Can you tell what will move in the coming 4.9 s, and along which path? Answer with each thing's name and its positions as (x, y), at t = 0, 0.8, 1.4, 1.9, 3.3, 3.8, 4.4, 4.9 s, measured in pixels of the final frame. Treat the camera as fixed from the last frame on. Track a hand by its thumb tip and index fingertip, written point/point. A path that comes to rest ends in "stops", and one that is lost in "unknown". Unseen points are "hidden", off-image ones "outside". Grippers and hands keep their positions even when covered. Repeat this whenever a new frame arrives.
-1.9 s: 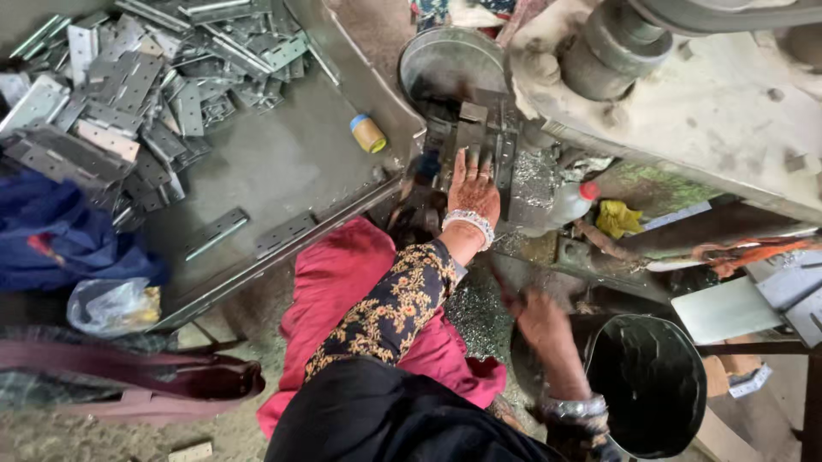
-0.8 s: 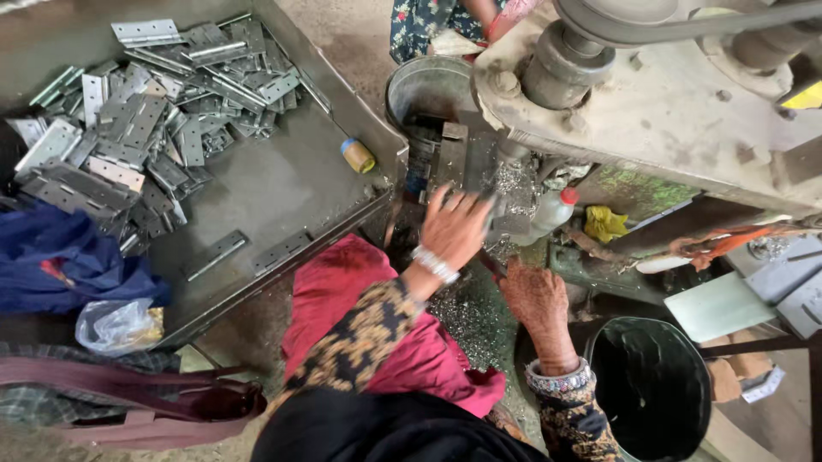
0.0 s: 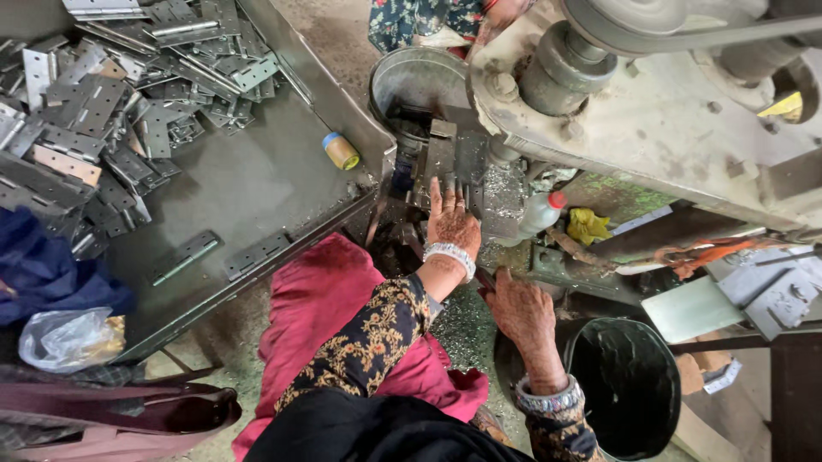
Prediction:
metal lever handle: (485, 278) (471, 315) (471, 308) (473, 305) (488, 257) stops
steel hinge: (186, 258) (186, 258) (186, 258) (186, 258) (287, 216) (423, 282) (413, 291) (455, 208)
steel hinge: (465, 187) (464, 181) (463, 177) (462, 170) (473, 156) stops
left hand: (477, 220)/(465, 206) (469, 211)/(459, 196) (460, 209)/(463, 184) (442, 173)/(429, 143) (285, 233)/(288, 211) (434, 298)/(431, 279) (413, 321)/(411, 278) (461, 246)/(466, 206)
right hand: (486, 291)/(504, 280) (472, 323)/(488, 321) (473, 323)/(488, 321) (478, 322)/(492, 310) (452, 267)/(464, 244) (434, 308)/(439, 281) (455, 299)/(432, 284) (506, 270)/(511, 264)

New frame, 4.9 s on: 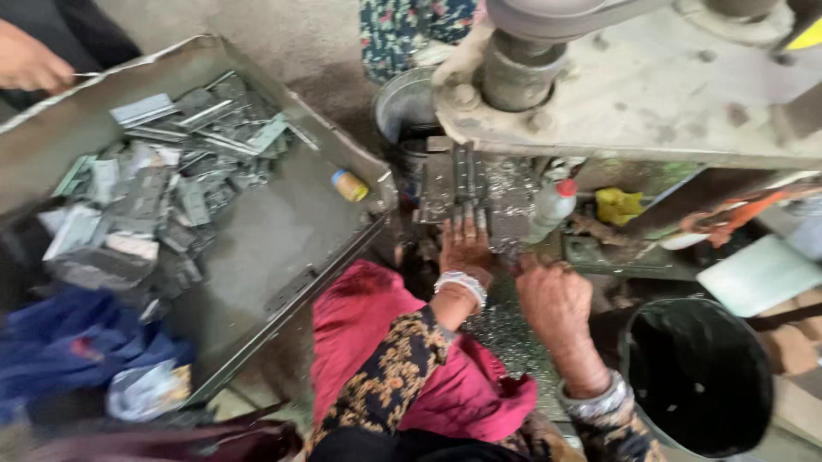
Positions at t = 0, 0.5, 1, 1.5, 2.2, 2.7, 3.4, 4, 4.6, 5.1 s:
metal lever handle: (512, 266) (508, 262) (508, 269) (512, 307) (515, 308) (516, 295) (511, 281) (507, 273) (513, 317) (512, 307)
steel hinge: (467, 218) (468, 217) (471, 200) (471, 196) (473, 189) (473, 179) (479, 217) (473, 208) (473, 200) (475, 193)
left hand: (483, 254)/(480, 213) (482, 262)/(475, 251) (482, 233)/(468, 218) (484, 227)/(473, 206) (484, 215)/(479, 198) (474, 204)/(474, 180) (475, 254)/(475, 238) (477, 236)/(472, 221) (488, 229)/(475, 213) (473, 220)/(471, 207)
right hand: (528, 271)/(533, 264) (524, 279)/(526, 268) (529, 284)/(531, 274) (519, 328)/(533, 325) (520, 323)/(533, 321) (522, 319)/(533, 320) (522, 271)/(536, 247) (517, 277)/(534, 253) (512, 327)/(528, 321) (525, 329)/(534, 319)

